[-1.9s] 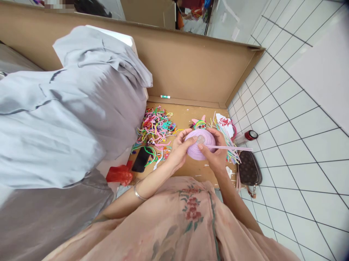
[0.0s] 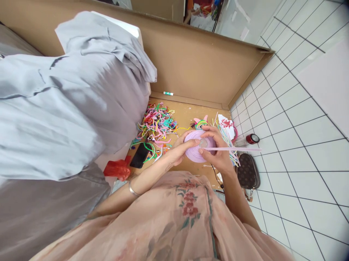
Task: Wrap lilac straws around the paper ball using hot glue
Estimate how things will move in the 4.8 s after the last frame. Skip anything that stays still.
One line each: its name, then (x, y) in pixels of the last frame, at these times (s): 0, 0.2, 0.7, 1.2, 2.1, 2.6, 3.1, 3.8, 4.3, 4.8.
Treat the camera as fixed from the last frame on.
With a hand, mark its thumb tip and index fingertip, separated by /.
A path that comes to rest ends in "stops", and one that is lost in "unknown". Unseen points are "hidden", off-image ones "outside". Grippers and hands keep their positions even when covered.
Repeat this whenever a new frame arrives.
ball wrapped in lilac pipe cleaners: (198, 146) (199, 146) (200, 147) (203, 149) (203, 149) (204, 151) (209, 151) (214, 152) stops
left hand: (200, 141)/(200, 133) (201, 142)/(199, 133) (203, 142)/(201, 135) (207, 146)/(203, 136) (207, 143)/(204, 136) (210, 146)/(205, 138) (213, 147)/(210, 138) (218, 145)/(215, 140) (219, 152)/(215, 142) (219, 149)/(215, 140)
right hand: (197, 149)/(201, 139) (197, 148)/(201, 140) (199, 149)/(202, 141) (202, 152)/(206, 143) (202, 150)/(206, 142) (204, 152)/(208, 145) (209, 153)/(213, 147) (214, 154)/(219, 148) stops

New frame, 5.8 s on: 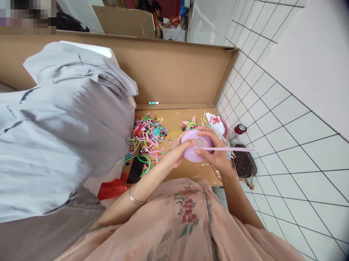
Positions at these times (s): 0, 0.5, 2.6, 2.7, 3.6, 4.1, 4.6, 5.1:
ball wrapped in lilac pipe cleaners: (195, 146) (195, 146) (196, 137) (195, 139) (193, 138) (188, 138) (190, 141) (192, 141)
yellow hot glue gun: hidden hidden hidden (214, 142) (236, 132) (227, 125) stops
left hand: (198, 141)/(196, 135) (197, 140)/(196, 134) (190, 127)/(195, 130) (188, 128)/(194, 131) (188, 126)/(194, 126) (183, 125)/(191, 124) (184, 128)/(191, 127) (187, 128)/(193, 128)
right hand: (194, 150)/(197, 137) (192, 151)/(193, 139) (206, 142)/(206, 142) (210, 142)/(210, 145) (220, 136)/(230, 138) (221, 133)/(228, 134) (220, 133)/(225, 132) (223, 133)/(229, 134)

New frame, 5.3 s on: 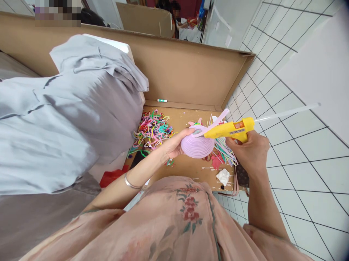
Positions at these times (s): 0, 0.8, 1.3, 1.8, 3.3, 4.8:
yellow hot glue gun: (232, 129) (234, 127) (235, 129) (235, 127) (203, 163) (203, 163)
right hand: (230, 138)/(236, 140) (232, 136)/(240, 139) (232, 136)/(244, 141) (232, 136)/(241, 139) (205, 156)/(207, 157) (203, 132)/(203, 135)

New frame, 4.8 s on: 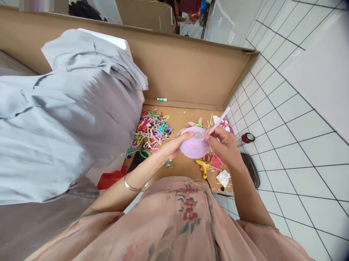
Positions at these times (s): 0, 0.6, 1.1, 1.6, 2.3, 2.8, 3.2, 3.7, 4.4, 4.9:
left hand: (196, 133)/(197, 132) (198, 135)/(195, 133) (195, 134)/(197, 135) (195, 144)/(195, 133) (195, 144)/(190, 125) (195, 141)/(192, 127) (195, 139)/(192, 126) (194, 139)/(191, 127) (195, 140)/(193, 128) (196, 142)/(193, 128)
right hand: (204, 136)/(204, 139) (203, 140)/(204, 140) (203, 142)/(206, 142) (207, 137)/(210, 139) (203, 139)/(203, 135) (201, 143)/(202, 142) (201, 142)/(202, 143) (200, 142)/(201, 144) (202, 136)/(202, 134) (201, 138)/(202, 137)

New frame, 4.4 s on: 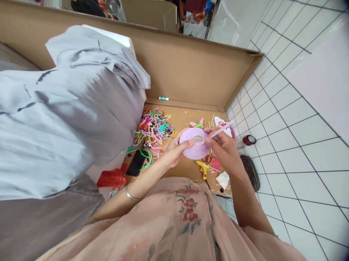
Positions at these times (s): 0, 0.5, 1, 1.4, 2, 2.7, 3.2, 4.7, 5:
ball wrapped in lilac pipe cleaners: (195, 144) (195, 145) (196, 146) (196, 147) (197, 149) (198, 150) (198, 150) (196, 148) (196, 148)
left hand: (197, 141)/(195, 128) (198, 143)/(195, 129) (198, 145)/(195, 131) (198, 147)/(195, 132) (199, 151)/(196, 132) (200, 151)/(198, 133) (199, 149)/(200, 133) (195, 141)/(196, 136) (197, 149)/(194, 132)
right hand: (205, 138)/(204, 136) (203, 139)/(204, 138) (204, 140)/(205, 140) (203, 142)/(204, 139) (203, 145)/(199, 133) (202, 146)/(198, 133) (202, 146)/(198, 135) (200, 144)/(196, 134) (200, 142)/(197, 130)

